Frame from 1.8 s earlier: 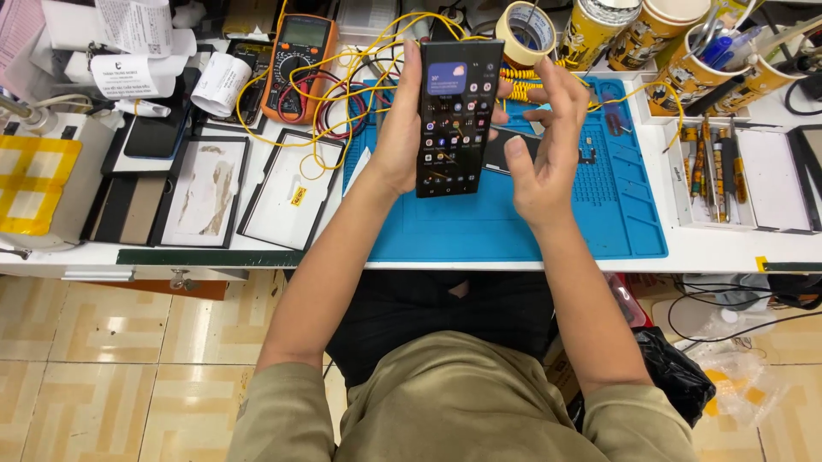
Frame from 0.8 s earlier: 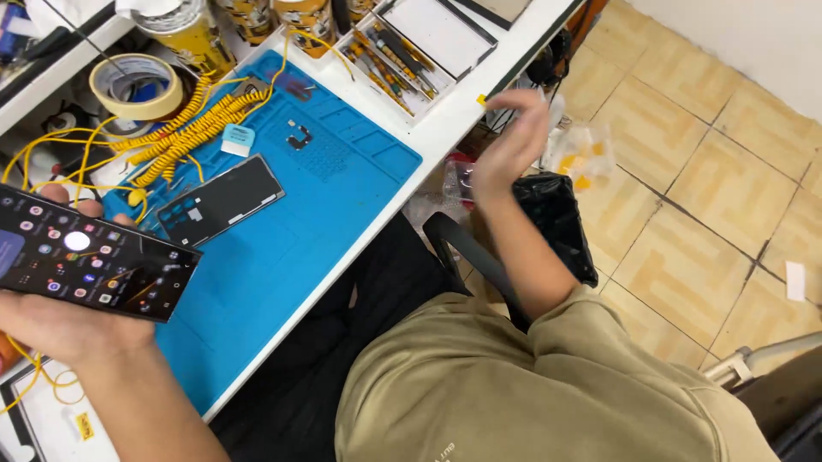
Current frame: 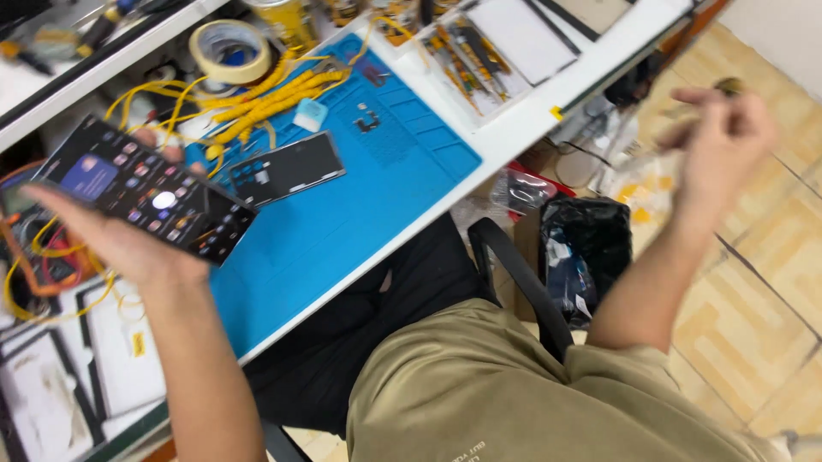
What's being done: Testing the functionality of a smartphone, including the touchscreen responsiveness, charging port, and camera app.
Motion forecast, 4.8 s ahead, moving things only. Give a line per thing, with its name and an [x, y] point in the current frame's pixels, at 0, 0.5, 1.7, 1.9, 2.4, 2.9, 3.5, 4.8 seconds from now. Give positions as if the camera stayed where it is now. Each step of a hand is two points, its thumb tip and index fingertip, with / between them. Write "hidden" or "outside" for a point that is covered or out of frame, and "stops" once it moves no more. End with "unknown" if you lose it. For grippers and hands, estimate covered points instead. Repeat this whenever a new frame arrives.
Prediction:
black smartphone: [144, 190] [100, 209] [110, 215] [112, 215] [116, 216] [106, 219] [127, 212] [97, 224]
black multi-head charging cable: [727, 90] [570, 231] [314, 285] [279, 291] [265, 284] [258, 298] [280, 296] [273, 303]
left hand: [36, 190]/[127, 131] outside/[72, 140] outside/[91, 149] outside/[84, 146] outside/[83, 148] outside/[75, 153] outside/[81, 138] outside/[87, 156]
right hand: [710, 106]/[715, 128] [595, 203]/[595, 221] [286, 269]/[291, 294] [252, 281]/[224, 264] [243, 284]/[226, 285] [229, 283]/[212, 286] [250, 280]/[227, 262] [223, 263]/[224, 267]

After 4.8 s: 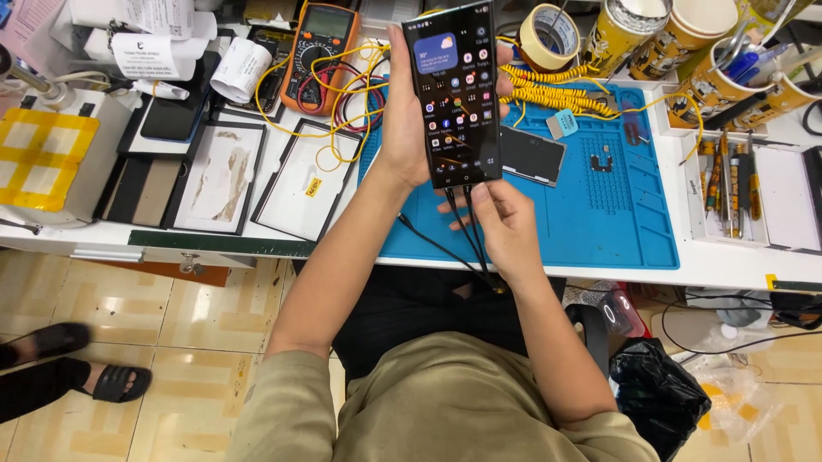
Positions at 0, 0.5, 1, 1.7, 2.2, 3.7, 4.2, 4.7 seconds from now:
black smartphone: [456, 98] [470, 110] [470, 110] [483, 105] [456, 94] [444, 102] [446, 95] [446, 103]
black multi-head charging cable: [473, 244] [471, 249] [471, 252] [477, 255] [458, 239] [475, 253] [465, 252] [439, 228]
left hand: [394, 29]/[507, 51] [417, 38]/[521, 64] [415, 40]/[521, 67] [433, 32]/[539, 65] [398, 29]/[493, 44] [392, 40]/[462, 52] [392, 34]/[476, 36] [420, 64]/[454, 50]
right hand: [474, 187]/[456, 189] [465, 202]/[453, 197] [462, 204]/[453, 200] [475, 204]/[469, 203] [464, 200]/[456, 184] [468, 191]/[457, 182] [469, 188]/[467, 179] [474, 183]/[469, 174]

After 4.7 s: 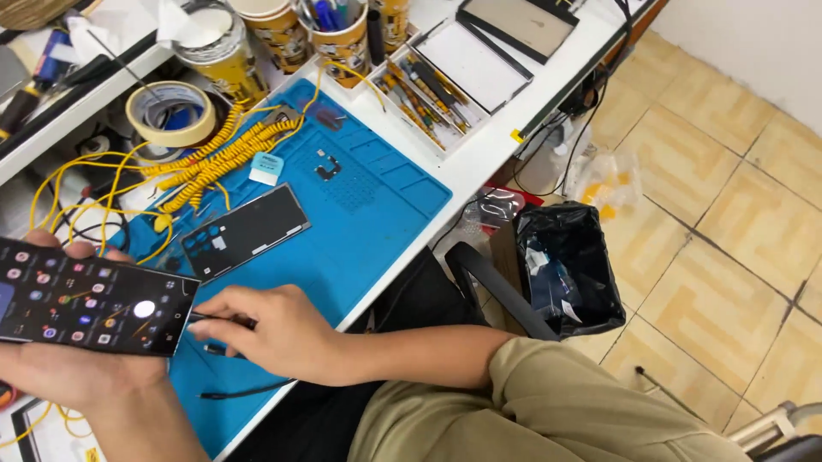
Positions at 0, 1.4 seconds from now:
black smartphone: [84, 300] [78, 276]
black multi-head charging cable: [244, 366] [299, 341]
left hand: outside/[25, 255] outside/[39, 222]
right hand: [201, 331]/[198, 318] [471, 374]/[431, 367]

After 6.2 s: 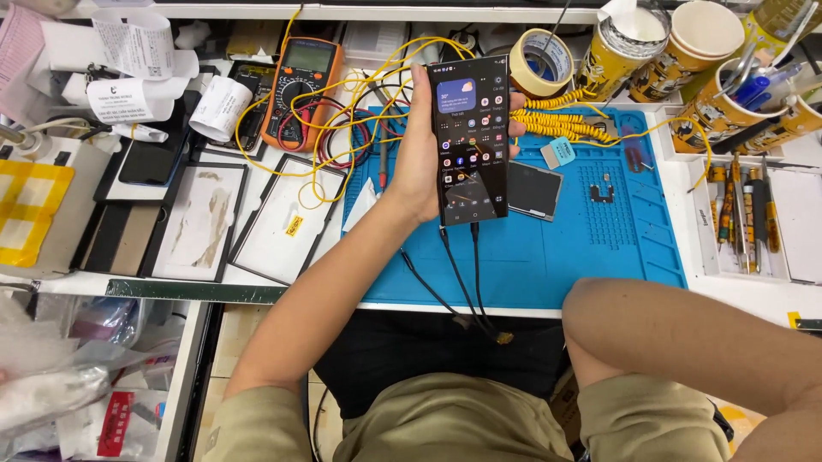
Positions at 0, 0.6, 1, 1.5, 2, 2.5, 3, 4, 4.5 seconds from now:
black smartphone: [470, 141] [474, 143] [458, 133] [453, 134] [446, 125] [462, 142] [462, 143] [459, 138] [464, 143]
black multi-head charging cable: [473, 295] [473, 295] [473, 295] [469, 283] [454, 261] [475, 364] [533, 362] outside hidden
left hand: [419, 70]/[511, 85] [425, 69]/[519, 90] [406, 70]/[497, 82] [394, 78]/[483, 80] [390, 84]/[463, 79] [442, 101]/[484, 86] [447, 99]/[485, 83] [431, 96]/[478, 86] [423, 89]/[487, 89]

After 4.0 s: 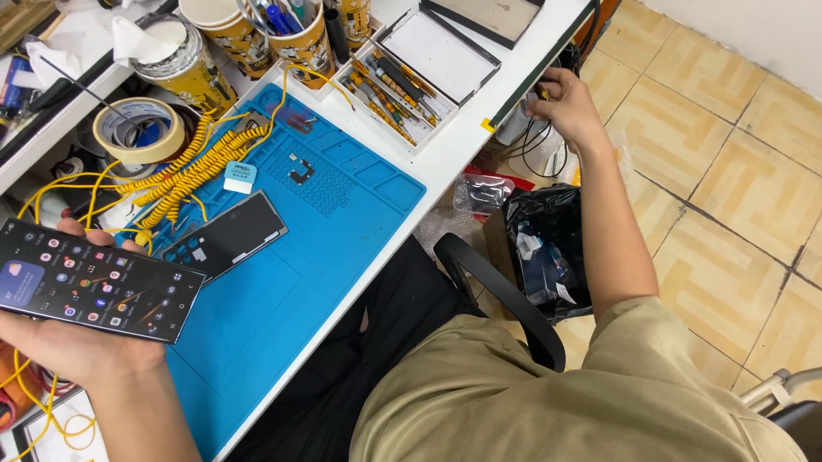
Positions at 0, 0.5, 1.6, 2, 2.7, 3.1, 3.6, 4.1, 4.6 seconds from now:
black smartphone: [92, 282] [88, 290] [195, 248] [166, 254] [60, 287] [58, 288] [51, 292] [37, 297] outside
left hand: outside/[50, 232] outside/[51, 232] [43, 234]/[108, 220] outside/[39, 216] outside/[29, 228] outside/[17, 227] outside outside outside
right hand: [528, 104]/[540, 73] [539, 93]/[558, 81] [322, 292]/[313, 289] [304, 312]/[295, 317] [300, 337]/[286, 349] [299, 338]/[284, 352] [298, 338]/[283, 353] [297, 340]/[283, 353] [247, 320]/[234, 317]

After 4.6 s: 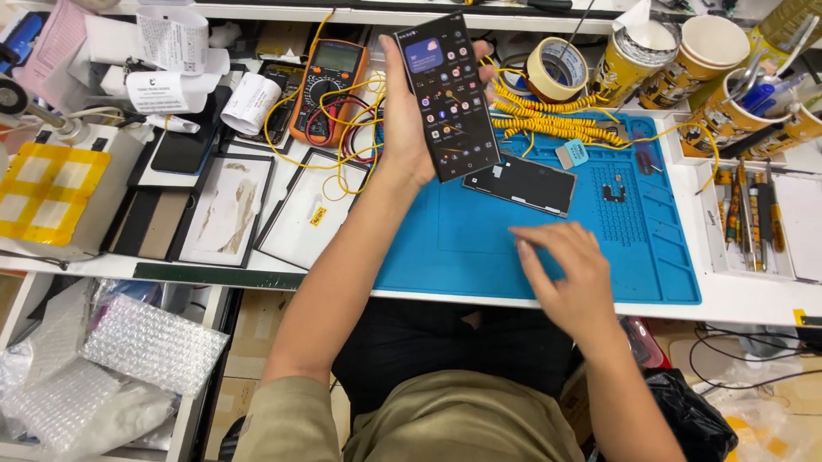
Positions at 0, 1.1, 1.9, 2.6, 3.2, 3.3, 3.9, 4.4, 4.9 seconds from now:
black smartphone: [448, 98] [465, 108] [460, 105] [443, 89] [462, 105] [462, 105] [458, 101] [455, 99] [479, 116]
left hand: [385, 39]/[482, 46] [418, 33]/[510, 60] [409, 29]/[499, 55] [375, 26]/[477, 35] [411, 31]/[501, 58] [410, 31]/[499, 59] [404, 30]/[492, 47] [398, 27]/[506, 54] [433, 39]/[519, 75]
right hand: [521, 247]/[511, 235] [522, 96]/[499, 75] [530, 82]/[519, 58] [516, 160]/[519, 61] [497, 121]/[491, 83] [494, 125]/[493, 79] [494, 127]/[490, 84] [501, 120]/[495, 76] [517, 121]/[522, 59]

